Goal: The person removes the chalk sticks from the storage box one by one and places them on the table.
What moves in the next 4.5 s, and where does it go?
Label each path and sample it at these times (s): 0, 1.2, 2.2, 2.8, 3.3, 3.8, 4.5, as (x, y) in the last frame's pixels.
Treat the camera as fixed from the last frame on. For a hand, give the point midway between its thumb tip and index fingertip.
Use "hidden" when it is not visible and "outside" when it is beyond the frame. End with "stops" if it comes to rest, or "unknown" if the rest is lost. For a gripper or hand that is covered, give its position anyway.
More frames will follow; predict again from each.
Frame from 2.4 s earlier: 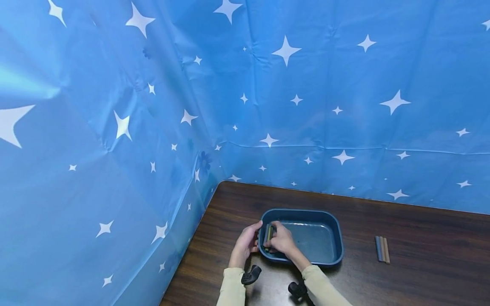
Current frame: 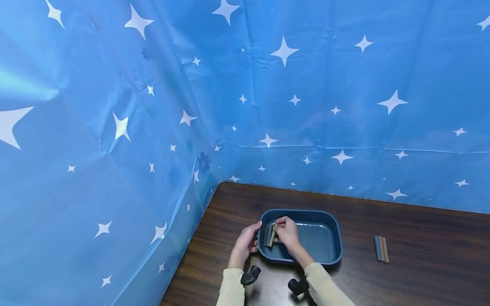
pale yellow chalk stick: (273, 235) (303, 215) (362, 221) (388, 236) (393, 251) stops
right hand: (267, 220) (297, 204) (349, 206) (372, 221) (380, 235) (378, 235) (384, 229)

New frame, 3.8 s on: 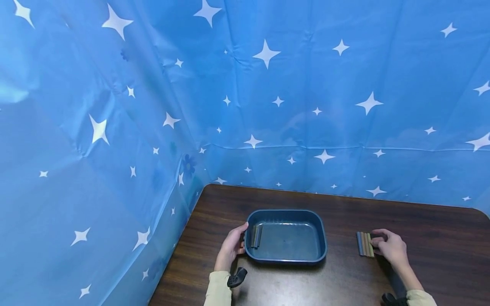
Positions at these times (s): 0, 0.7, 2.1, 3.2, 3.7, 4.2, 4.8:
right hand: (360, 230) (365, 225) (309, 216) (259, 225) (252, 224) (249, 230) (250, 230)

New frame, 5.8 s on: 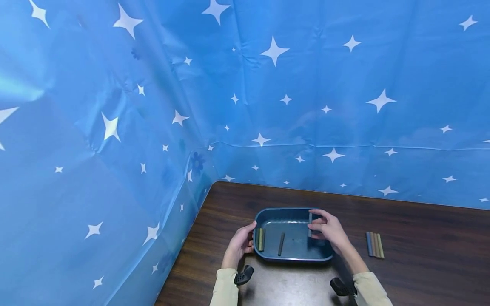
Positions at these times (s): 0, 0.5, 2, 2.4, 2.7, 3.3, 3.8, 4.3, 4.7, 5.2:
blue chalk stick: (310, 224) (349, 223) (384, 246) stops
dark brown chalk stick: (281, 244) (281, 244) (281, 244) (281, 244) (281, 244) (281, 244) (281, 244) (278, 245) (267, 242) (265, 241)
right hand: (299, 214) (337, 211) (375, 229) (367, 219) (352, 213) (320, 213) (290, 220) (270, 227) (258, 228) (256, 227)

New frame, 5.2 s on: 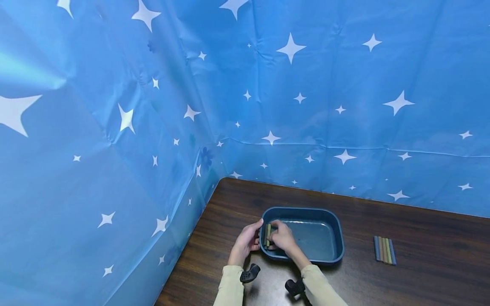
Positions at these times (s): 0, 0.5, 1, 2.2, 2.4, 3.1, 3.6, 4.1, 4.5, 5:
yellow-green chalk stick: (269, 235) (272, 233) (286, 228) (348, 215) (357, 219) (387, 235) (399, 244) (397, 250) stops
right hand: (262, 225) (265, 223) (278, 217) (336, 205) (344, 208) (373, 224) (386, 231) (382, 237) (383, 237) (383, 225)

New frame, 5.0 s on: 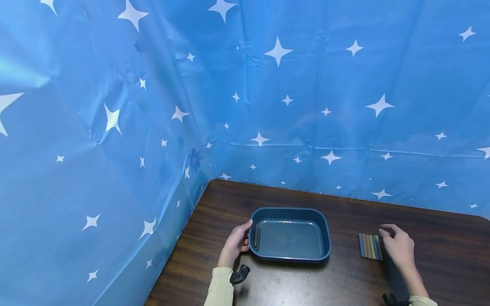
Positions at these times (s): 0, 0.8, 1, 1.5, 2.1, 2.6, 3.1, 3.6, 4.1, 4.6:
right hand: (367, 222) (333, 209) (320, 210) (291, 215) (265, 223) (257, 223) (251, 224) (250, 223) (251, 224) (254, 220)

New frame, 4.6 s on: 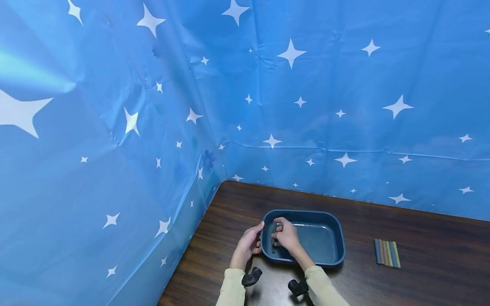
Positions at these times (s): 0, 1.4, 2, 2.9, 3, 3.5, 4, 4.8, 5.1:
dark gray chalk stick: (274, 233) (332, 218) (379, 226) (403, 250) (402, 251) (401, 253) (402, 255) hidden hidden
right hand: (266, 222) (320, 207) (366, 215) (389, 236) (388, 237) (385, 239) (388, 233) (364, 215) (352, 212)

